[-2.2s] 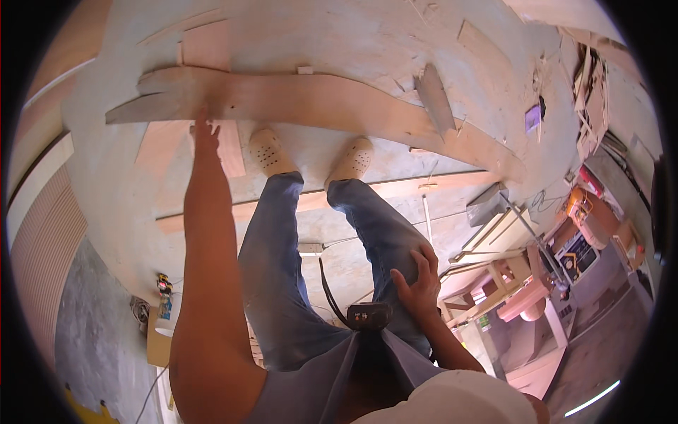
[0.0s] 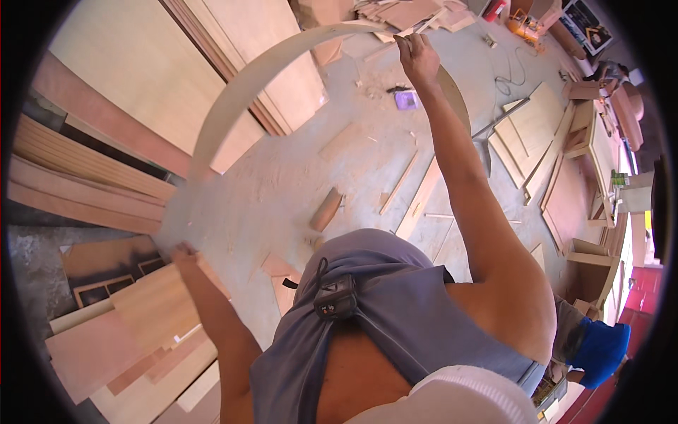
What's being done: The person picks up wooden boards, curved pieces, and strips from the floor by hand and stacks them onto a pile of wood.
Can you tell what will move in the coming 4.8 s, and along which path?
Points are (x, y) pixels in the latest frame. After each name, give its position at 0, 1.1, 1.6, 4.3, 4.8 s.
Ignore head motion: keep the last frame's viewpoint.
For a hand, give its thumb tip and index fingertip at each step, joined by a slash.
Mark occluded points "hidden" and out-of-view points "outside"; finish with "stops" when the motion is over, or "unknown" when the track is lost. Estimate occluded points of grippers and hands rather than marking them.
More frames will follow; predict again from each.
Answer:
long thin flexible plywood strip: (312, 38) (359, 42) (340, 6) (338, 35) (440, 54)
left hand: (178, 239)/(181, 239) (262, 77)/(258, 67) (291, 28)/(286, 23) unknown
right hand: (399, 38)/(408, 40) (390, 59)/(390, 42) (396, 40)/(401, 25) (404, 50)/(405, 47) (463, 37)/(474, 31)

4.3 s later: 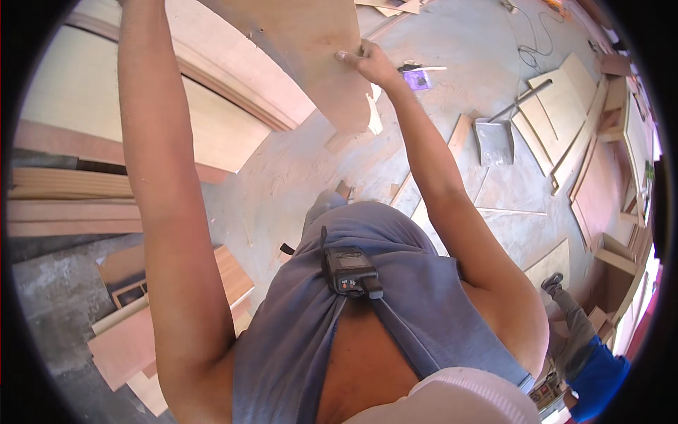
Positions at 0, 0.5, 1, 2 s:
long thin flexible plywood strip: (300, 32) (411, 13) outside (388, 6)
right hand: (343, 52)/(348, 45) (425, 13)/(442, 2) outside (528, 96)/(526, 104)

